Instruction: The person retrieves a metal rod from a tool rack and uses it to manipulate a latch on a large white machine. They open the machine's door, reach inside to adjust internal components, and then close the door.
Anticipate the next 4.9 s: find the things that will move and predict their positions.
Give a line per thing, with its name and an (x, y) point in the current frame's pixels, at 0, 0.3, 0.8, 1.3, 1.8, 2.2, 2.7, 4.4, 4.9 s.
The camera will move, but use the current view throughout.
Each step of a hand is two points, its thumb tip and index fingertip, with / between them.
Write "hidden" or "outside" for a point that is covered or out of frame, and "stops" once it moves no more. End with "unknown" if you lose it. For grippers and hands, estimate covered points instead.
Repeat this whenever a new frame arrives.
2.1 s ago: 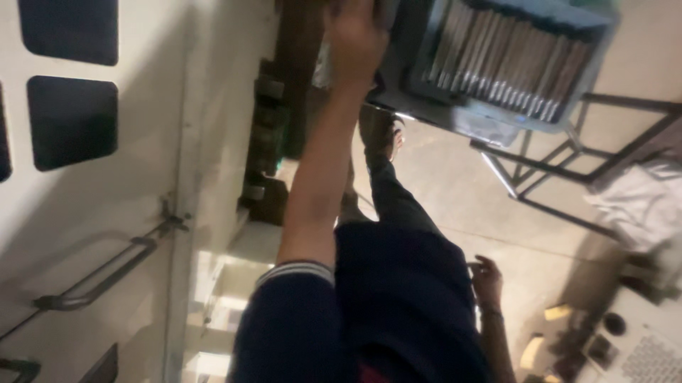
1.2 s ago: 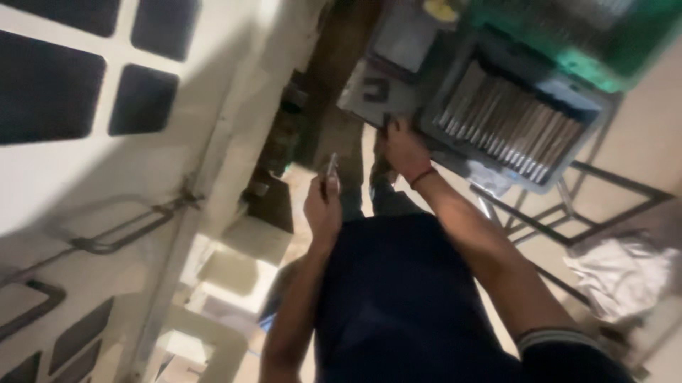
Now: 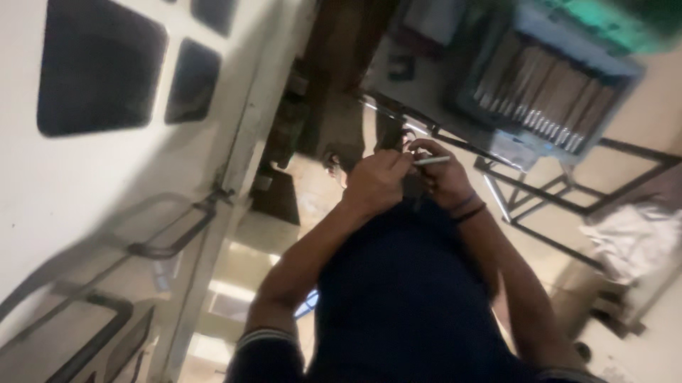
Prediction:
machined steel rod: (418, 163) (415, 163) (383, 139) (361, 52) (380, 82) (437, 127) (448, 133) (463, 180) (424, 209)
dark metal snap gauge: (420, 170) (413, 171) (458, 148) (481, 161) (451, 143) (452, 148) (466, 158) hidden hidden
dark U-shaped snap gauge: (401, 68) (401, 68) (401, 68) (373, 60) (412, 96) (498, 148) (537, 145) (540, 135) (485, 257)
left hand: (410, 168)/(410, 161) (398, 170)/(406, 161) (398, 137)/(383, 135) (360, 73)/(351, 59) (396, 103)/(384, 103) (446, 147)/(434, 133) (444, 139)/(435, 133) outside (418, 219)/(417, 186)
right hand: (418, 160)/(409, 147) (415, 161)/(406, 149) (458, 138)/(451, 127) (484, 142)/(477, 145) (443, 126)/(439, 121) (443, 135)/(431, 135) (457, 129)/(441, 140) (494, 140)/(479, 143) (465, 170)/(448, 182)

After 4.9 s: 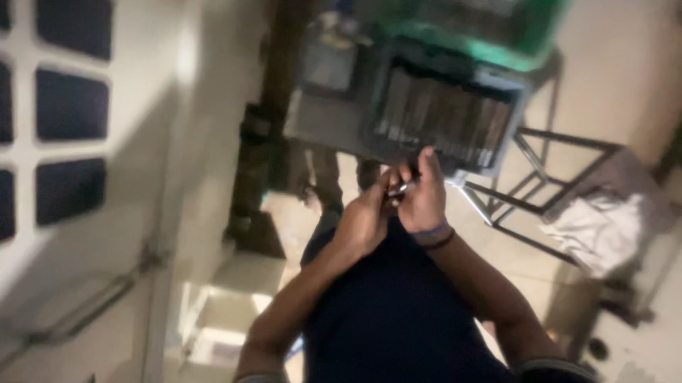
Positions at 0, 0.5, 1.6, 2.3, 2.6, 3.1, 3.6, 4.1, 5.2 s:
machined steel rod: (397, 191) (357, 217) (347, 224) (312, 217) (353, 190) (368, 201) (370, 205) (324, 181) (341, 135)
dark metal snap gauge: hidden (385, 240) (374, 214) (355, 151) (368, 189) (370, 199) (365, 203) (382, 139) (355, 119)
dark U-shaped snap gauge: (411, 170) (327, 238) (324, 216) (328, 141) stops
left hand: (393, 203)/(391, 171) (351, 231)/(352, 217) (359, 228)/(344, 239) (322, 219)/(318, 212) (350, 202)/(347, 189) (363, 211)/(359, 206) (369, 216)/(360, 206) (336, 190)/(335, 186) (355, 133)/(351, 126)
right hand: (433, 151)/(419, 164) (397, 196)/(381, 210) (375, 186)/(369, 191) (362, 145)/(367, 146) (377, 174)/(367, 176) (371, 183)/(363, 188) (368, 187)/(361, 192) (390, 140)/(387, 133) (428, 183)/(444, 162)

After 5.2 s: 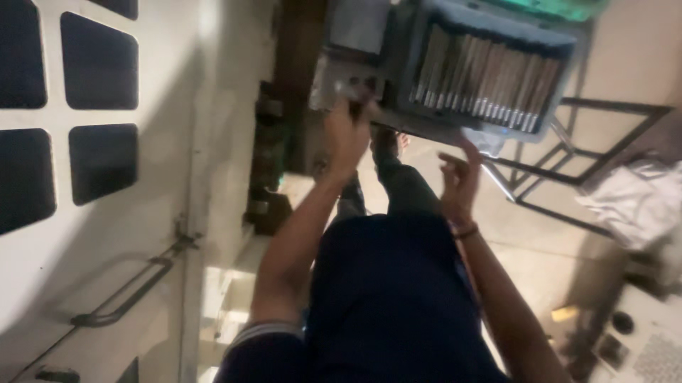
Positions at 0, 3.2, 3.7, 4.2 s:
machined steel rod: (357, 109) hidden (423, 138) outside
right hand: (447, 163)/(465, 142) (479, 220)/(482, 214) (418, 144)/(415, 128) outside

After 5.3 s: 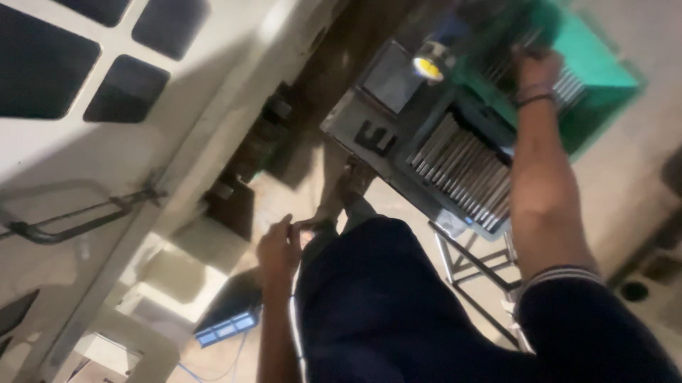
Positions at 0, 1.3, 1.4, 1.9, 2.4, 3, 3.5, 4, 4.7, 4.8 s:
machined steel rod: (536, 56) (527, 63) (528, 62) (532, 68) (524, 65) hidden hidden hidden hidden hidden
left hand: (297, 225)/(290, 218) (300, 232)/(294, 226) (299, 233)/(293, 226) (299, 235)/(293, 230) (301, 232)/(294, 226) (256, 230)/(247, 223) (265, 229)/(256, 222) (256, 232)/(248, 230) (19, 267)/outside outside
right hand: (514, 50)/(525, 50) (508, 54)/(523, 53) (509, 55)/(524, 54) (518, 59)/(532, 56) (504, 58)/(515, 57) (500, 61)/(531, 54) (494, 59)/(525, 56) (505, 58)/(524, 61) (435, 148)/(452, 137) (426, 148)/(449, 135)

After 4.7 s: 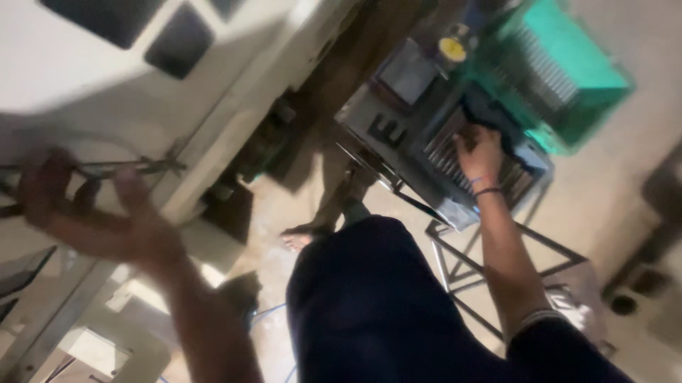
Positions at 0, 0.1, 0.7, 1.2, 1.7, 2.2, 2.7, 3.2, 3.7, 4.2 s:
unfinished steel rod: (469, 144) (466, 143) (438, 144) (415, 163) (158, 156) (164, 160) (168, 162) (169, 162) (164, 163) (164, 164)
white sliding machine door with windows: (170, 21) (170, 21) (170, 21) (170, 21) (170, 21) (170, 21) outside outside outside outside
left hand: (116, 171)/(44, 173) (82, 174)/(39, 175) (28, 174)/outside (53, 179)/outside (45, 167)/outside (44, 156)/outside (46, 154)/outside (28, 156)/outside (25, 158)/outside (28, 158)/outside
right hand: (459, 135)/(475, 126) (450, 135)/(471, 126) (417, 144)/(448, 134) (396, 150)/(399, 148) (151, 158)/(137, 146) (137, 145)/(117, 120) (146, 152)/(129, 129) (143, 145)/(120, 111) (144, 150)/(115, 118) (143, 147)/(120, 122)

